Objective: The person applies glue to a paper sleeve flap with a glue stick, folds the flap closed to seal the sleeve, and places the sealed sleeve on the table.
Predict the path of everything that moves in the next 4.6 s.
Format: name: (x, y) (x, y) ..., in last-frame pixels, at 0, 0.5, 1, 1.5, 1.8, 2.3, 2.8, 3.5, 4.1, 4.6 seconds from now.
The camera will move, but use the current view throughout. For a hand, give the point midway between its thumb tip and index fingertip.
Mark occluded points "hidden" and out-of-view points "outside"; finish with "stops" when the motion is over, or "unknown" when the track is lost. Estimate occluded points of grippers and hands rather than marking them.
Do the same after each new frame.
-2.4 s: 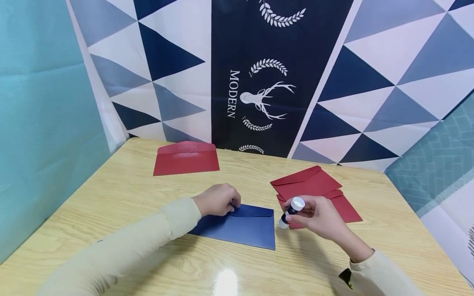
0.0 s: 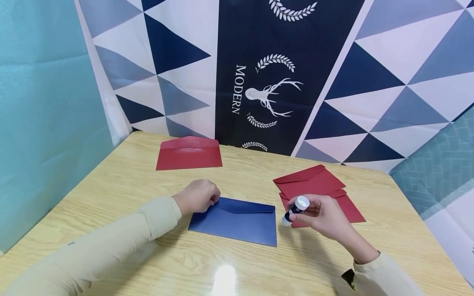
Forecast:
blue paper envelope: (235, 221) (236, 221) (237, 221) (239, 223) (242, 222) (242, 204) (268, 163) (268, 165) (270, 171) (270, 171)
navy and white glue stick: (294, 212) (296, 211) (299, 211) (300, 212) (301, 212) (306, 215) (307, 213) (307, 214) (304, 213) (308, 215)
left hand: (221, 203) (217, 199) (211, 205) (210, 206) (217, 202) (220, 181) (245, 158) (247, 155) (248, 149) (231, 155)
right hand: (296, 213) (299, 212) (301, 213) (303, 213) (304, 213) (310, 214) stops

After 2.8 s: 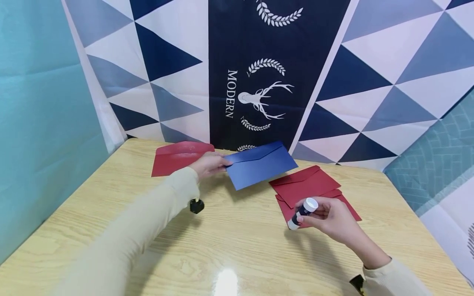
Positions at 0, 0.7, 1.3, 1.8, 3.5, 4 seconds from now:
red paper envelope: (183, 162) (183, 162) (183, 162) (185, 160) (205, 215) (204, 214)
left hand: (239, 161) (242, 157) (243, 152) (226, 159) (209, 220) (182, 196)

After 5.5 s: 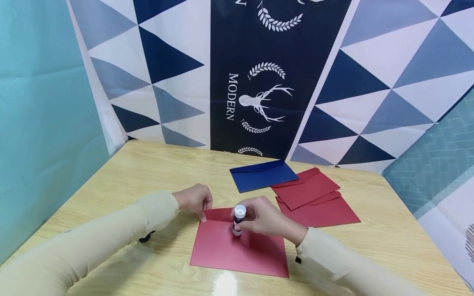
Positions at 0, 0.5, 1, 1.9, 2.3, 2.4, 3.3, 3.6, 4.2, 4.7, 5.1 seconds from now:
navy and white glue stick: (238, 221) (232, 220) (231, 218) (257, 222) (252, 214) (243, 214) (250, 222) (255, 223) (238, 215) (235, 219) (248, 221)
right hand: (241, 225) (234, 224) (234, 222) (259, 225) (254, 219) (245, 219) (252, 226) (258, 227) (241, 220) (238, 223) (252, 225)

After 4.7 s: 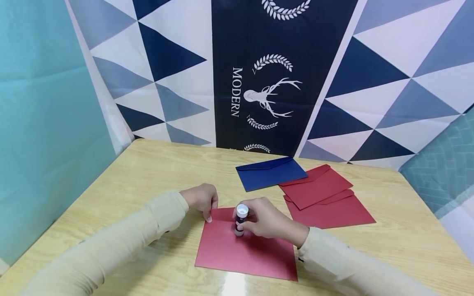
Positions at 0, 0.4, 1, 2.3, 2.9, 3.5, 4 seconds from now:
red paper envelope: (247, 247) (246, 247) (245, 247) (247, 246) (247, 246) (247, 245) (242, 238)
navy and white glue stick: (241, 220) (254, 223) (262, 224) (247, 220) (265, 223) (276, 222) (295, 210)
left hand: (219, 218) (219, 219) (219, 218) (219, 218) (219, 218) (219, 219) (222, 207)
right hand: (244, 224) (258, 227) (266, 228) (250, 225) (269, 227) (279, 225) (297, 213)

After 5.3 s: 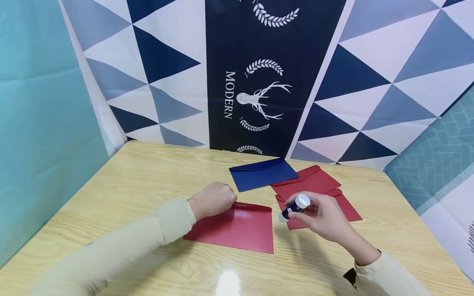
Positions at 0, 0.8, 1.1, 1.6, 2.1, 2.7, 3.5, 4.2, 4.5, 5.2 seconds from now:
left hand: (238, 202) (242, 217) (242, 218) (244, 214) (250, 218) (236, 213) (229, 211) (225, 210) (235, 212) (237, 215)

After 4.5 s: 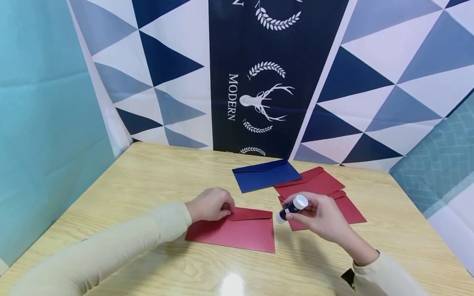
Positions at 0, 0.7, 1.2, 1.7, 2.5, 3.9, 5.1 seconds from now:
red paper envelope: (233, 227) (232, 227) (232, 229) (232, 229) (231, 228) (230, 224) (213, 171)
left hand: (238, 213) (240, 216) (245, 219) (252, 217) (257, 218) (205, 210) (191, 166)

